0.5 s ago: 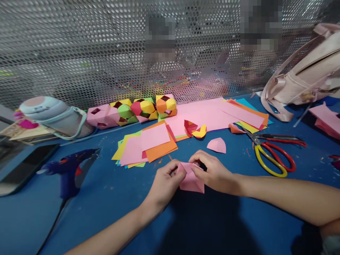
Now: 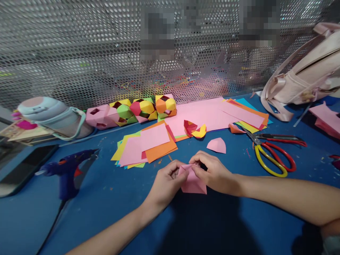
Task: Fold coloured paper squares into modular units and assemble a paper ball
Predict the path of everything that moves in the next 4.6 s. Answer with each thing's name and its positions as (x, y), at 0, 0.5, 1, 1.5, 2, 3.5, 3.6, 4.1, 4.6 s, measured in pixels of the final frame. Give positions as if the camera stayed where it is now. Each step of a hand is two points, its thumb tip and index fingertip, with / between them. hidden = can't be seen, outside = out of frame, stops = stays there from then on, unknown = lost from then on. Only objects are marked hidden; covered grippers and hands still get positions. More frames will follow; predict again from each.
pink folded paper unit: (193, 180) (195, 189) (196, 190) (187, 171) (183, 167) (187, 174) stops
left hand: (191, 171)/(190, 170) (192, 173)/(193, 180) (192, 173)/(192, 181) (184, 164)/(183, 164) (178, 160)/(175, 164) (187, 169)/(185, 169) (186, 170)/(185, 170) (189, 168)/(187, 169) (189, 166)/(188, 170)
right hand: (194, 165)/(190, 168) (188, 174)/(187, 175) (189, 171)/(191, 177) (193, 161)/(192, 167) (189, 165)/(192, 162) (187, 168)/(187, 168) (187, 167)/(189, 168) (189, 165)/(193, 170) (189, 166)/(193, 171)

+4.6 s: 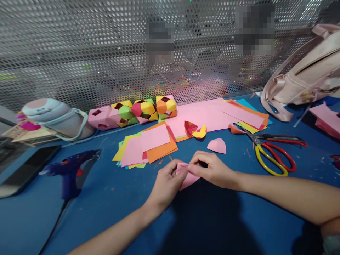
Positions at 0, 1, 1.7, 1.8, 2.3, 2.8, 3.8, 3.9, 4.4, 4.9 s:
pink folded paper unit: (189, 176) (189, 172) (190, 174) (190, 174) (192, 178) (192, 180) (184, 169) (184, 169) (184, 167) (185, 164)
left hand: (190, 167)/(188, 170) (188, 168)/(190, 169) (186, 172)/(192, 172) (187, 172)/(193, 171) (189, 170)/(197, 165) (190, 174)/(199, 167) (180, 165)/(186, 156) (181, 168)/(187, 157) (182, 161)/(181, 156) (181, 159)/(185, 156)
right hand: (190, 166)/(194, 171) (193, 162)/(194, 169) (194, 167)/(195, 170) (192, 168)/(196, 171) (188, 168)/(190, 171) (188, 169)/(195, 174) (190, 162)/(192, 165) stops

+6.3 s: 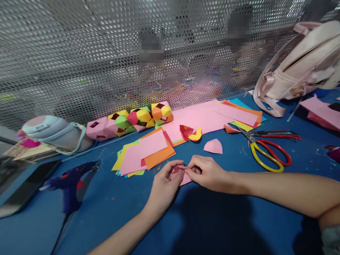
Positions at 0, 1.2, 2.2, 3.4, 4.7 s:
pink folded paper unit: (184, 176) (191, 162) (191, 163) (187, 167) (187, 168)
left hand: (185, 169)/(182, 163) (184, 165)/(185, 159) (181, 167)/(185, 166) (182, 160)/(190, 155) (187, 160)/(193, 158)
right hand: (187, 170)/(192, 173) (194, 157)/(197, 159) (193, 161)/(197, 162) (191, 162)/(196, 164) (187, 159)/(198, 167)

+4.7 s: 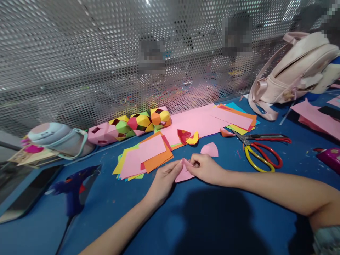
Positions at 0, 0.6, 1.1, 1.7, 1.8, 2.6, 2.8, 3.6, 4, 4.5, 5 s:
pink folded paper unit: (184, 171) (187, 170) (187, 172) (188, 173) (188, 173) (188, 175) (188, 175) (190, 178) stops
left hand: (184, 164)/(190, 161) (185, 164)/(191, 162) (184, 162)/(194, 163) (186, 164)/(194, 161) (186, 165)/(194, 162) (186, 164)/(193, 171) (186, 164)/(192, 172) (187, 168)/(194, 171) (188, 169)/(193, 175) (188, 171)/(191, 177) (188, 168)/(195, 172)
right hand: (184, 163)/(194, 170) (188, 157)/(189, 160) (186, 159)/(189, 163) (186, 161)/(190, 165) (187, 161)/(190, 165) (188, 163)/(190, 168) (188, 163)/(191, 168) (188, 165)/(188, 170) (188, 166)/(187, 171) (188, 167)/(186, 172) (190, 166)/(186, 169)

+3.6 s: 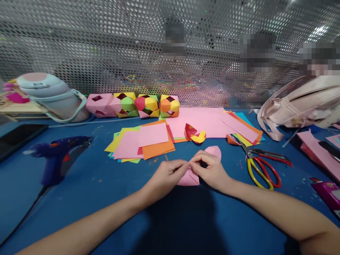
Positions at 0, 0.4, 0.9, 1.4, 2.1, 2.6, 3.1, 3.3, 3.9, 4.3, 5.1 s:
pink folded paper unit: (189, 177) (189, 179) (189, 179) (189, 177) (189, 180) (184, 167) (185, 172) (185, 172) (187, 169) (187, 168) (182, 168)
left hand: (189, 165)/(193, 171) (189, 167)/(192, 174) (190, 169)/(190, 176) (190, 166)/(195, 172) (190, 168)/(194, 174) (183, 158)/(185, 157) (186, 164)/(192, 164) (186, 165)/(191, 161) (184, 159)/(190, 157) (186, 161)/(188, 155) (180, 164)/(181, 164)

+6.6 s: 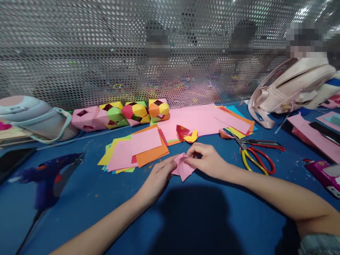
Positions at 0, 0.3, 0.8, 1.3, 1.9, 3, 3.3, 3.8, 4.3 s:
pink folded paper unit: (177, 166) (177, 170) (176, 166) (173, 158) (178, 166) (176, 167) (176, 166) (177, 163) (180, 168)
pink folded paper unit: (186, 168) (186, 170) (183, 169) (188, 156) (184, 169) (183, 168) (183, 168) (186, 165) (186, 170)
left hand: (178, 163)/(186, 156) (178, 163)/(187, 158) (182, 165)/(185, 158) (173, 152)/(175, 152) (181, 162)/(178, 167) (179, 162)/(176, 155) (180, 162)/(179, 160) (183, 162)/(185, 156) (183, 163)/(188, 166)
right hand: (185, 159)/(188, 160) (184, 162)/(188, 163) (183, 161)/(187, 162) (193, 147)/(192, 150) (190, 156)/(187, 160) (188, 158)/(182, 160) (187, 158)/(182, 159) (187, 159)/(184, 155) (188, 158)/(183, 160)

